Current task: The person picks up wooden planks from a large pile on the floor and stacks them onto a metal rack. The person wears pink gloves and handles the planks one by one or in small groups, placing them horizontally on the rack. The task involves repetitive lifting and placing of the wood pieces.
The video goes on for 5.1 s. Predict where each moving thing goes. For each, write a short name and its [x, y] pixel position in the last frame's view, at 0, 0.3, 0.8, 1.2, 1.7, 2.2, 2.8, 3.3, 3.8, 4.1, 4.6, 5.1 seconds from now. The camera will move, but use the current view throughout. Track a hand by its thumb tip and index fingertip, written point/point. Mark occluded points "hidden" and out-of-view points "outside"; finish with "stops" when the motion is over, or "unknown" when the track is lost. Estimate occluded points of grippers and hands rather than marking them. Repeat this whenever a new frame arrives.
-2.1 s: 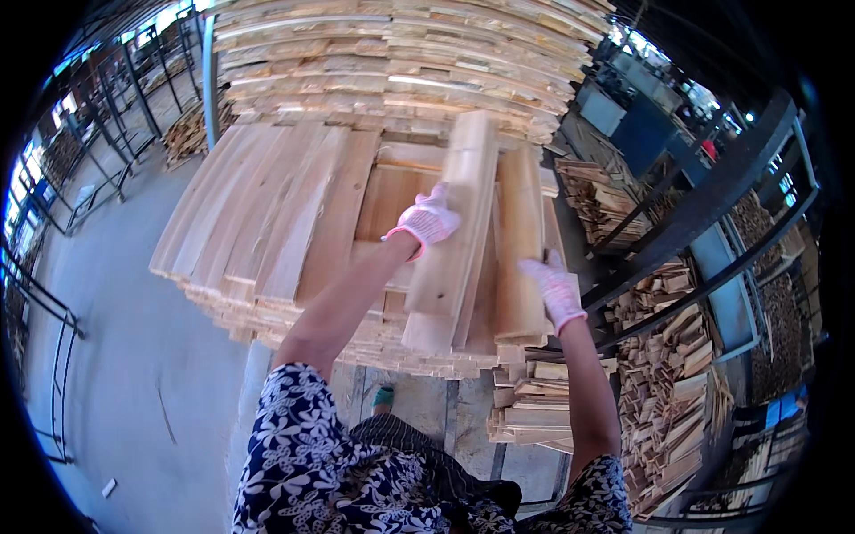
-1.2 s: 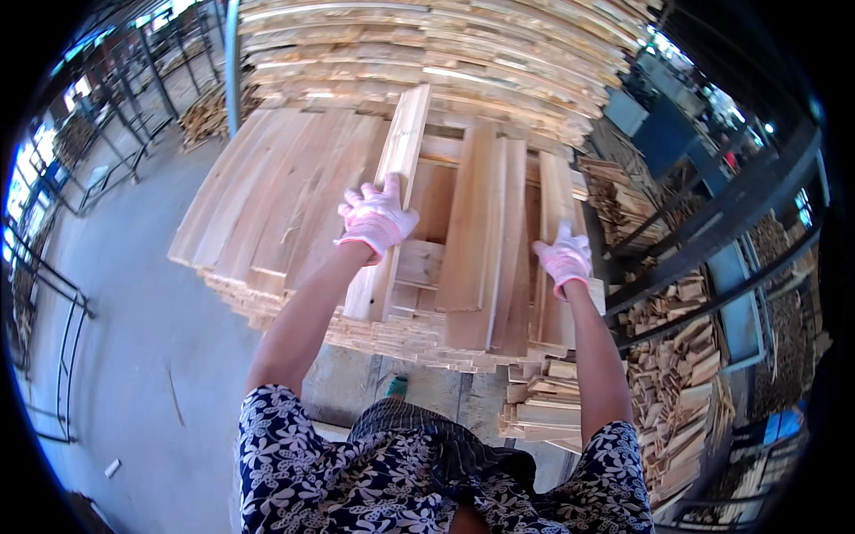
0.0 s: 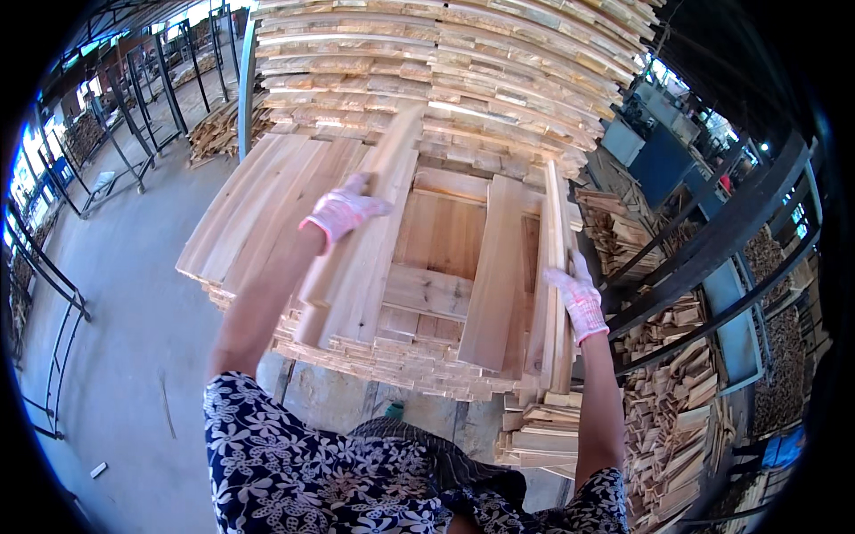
small bundle of light wooden planks: [358, 224] [311, 242] [309, 235] [278, 233] [245, 349] [297, 332] [286, 339] [288, 331] [285, 319] [266, 304] [281, 253] [259, 262]
yellowish wooden plank: [556, 274] [447, 248] [413, 259] stops
pale wooden planks: [496, 274] [496, 274] [496, 274] [501, 264] [327, 217] [302, 219] [310, 151] [310, 152] [330, 151] stops
left hand: [390, 210]/[376, 184] [331, 241]/[311, 211] [335, 231]/[321, 194] [279, 220]/[267, 197] [228, 337]/[214, 332] [288, 307]/[261, 332] [296, 317]/[260, 338] [292, 316]/[261, 339] [270, 299]/[244, 324] [238, 291]/[225, 308] [279, 289]/[258, 280] [335, 258]/[316, 229]
right hand: [547, 271]/[570, 253] [433, 238]/[460, 220] [432, 238]/[460, 216] [493, 265]/[523, 238] [370, 233]/[360, 181] [361, 247]/[352, 201] [340, 168]/[330, 139] [333, 166]/[324, 138] [306, 210]/[291, 195] [285, 337]/[266, 299] [321, 283]/[298, 239] [328, 266]/[319, 238]

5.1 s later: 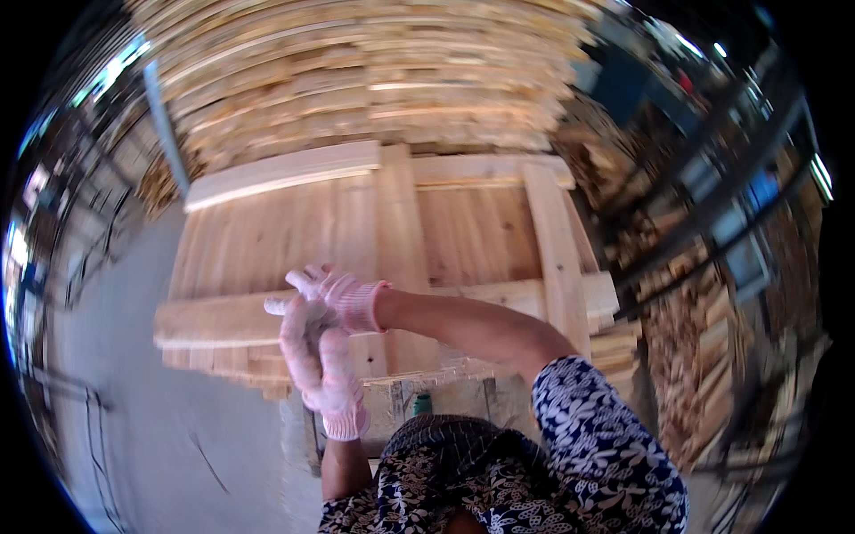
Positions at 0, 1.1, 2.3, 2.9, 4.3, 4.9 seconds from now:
large bunch of mixed wooden planks: hidden [665, 385] [596, 401] [590, 407] [554, 449] [572, 451]
left hand: [332, 332]/[299, 299] [573, 416]/[585, 378] [562, 400]/[565, 383] [566, 408]/[562, 391] [529, 445]/[521, 446] [549, 461]/[541, 448]
right hand: [325, 312]/[306, 282] [576, 328]/[593, 303] [569, 416]/[559, 434] [558, 427]/[555, 442] [538, 488]/[526, 474] [555, 486]/[543, 482]

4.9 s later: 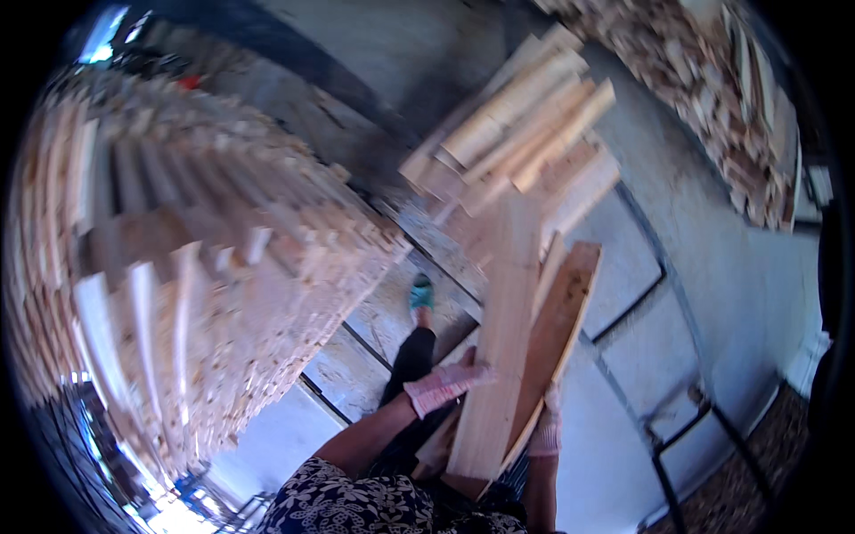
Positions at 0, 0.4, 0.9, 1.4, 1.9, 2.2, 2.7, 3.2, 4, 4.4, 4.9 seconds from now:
large bunch of mixed wooden planks: [518, 347] [463, 359] hidden [82, 448] [98, 446] [101, 429] [104, 431] [107, 447] [111, 440] [106, 449] [116, 456]
few tan wooden planks: hidden hidden hidden hidden [87, 383] [94, 364] [125, 315] [110, 353] stops
few brownish wooden planks: hidden hidden hidden hidden [87, 387] [87, 387] [87, 387] [79, 406] [82, 317] [83, 351] hidden
left hand: [493, 372]/[490, 336] [453, 438]/[444, 364] [135, 503]/[120, 421] [87, 439]/[88, 419] [125, 440]/[119, 435] [124, 435]/[115, 429] [128, 437]/[118, 430] [121, 432]/[116, 426] [130, 432]/[121, 426] [123, 431]/[119, 425] [119, 430]/[115, 421]
right hand: [552, 387]/[544, 371] [586, 430]/[583, 350] [120, 468]/[99, 328] [78, 398]/[78, 343] [77, 381]/[77, 331] [86, 353]/[80, 316] [105, 297]/[117, 267] [78, 383]/[75, 334] [85, 259]/[100, 199] [104, 274]/[100, 230] [100, 405]/[100, 365]

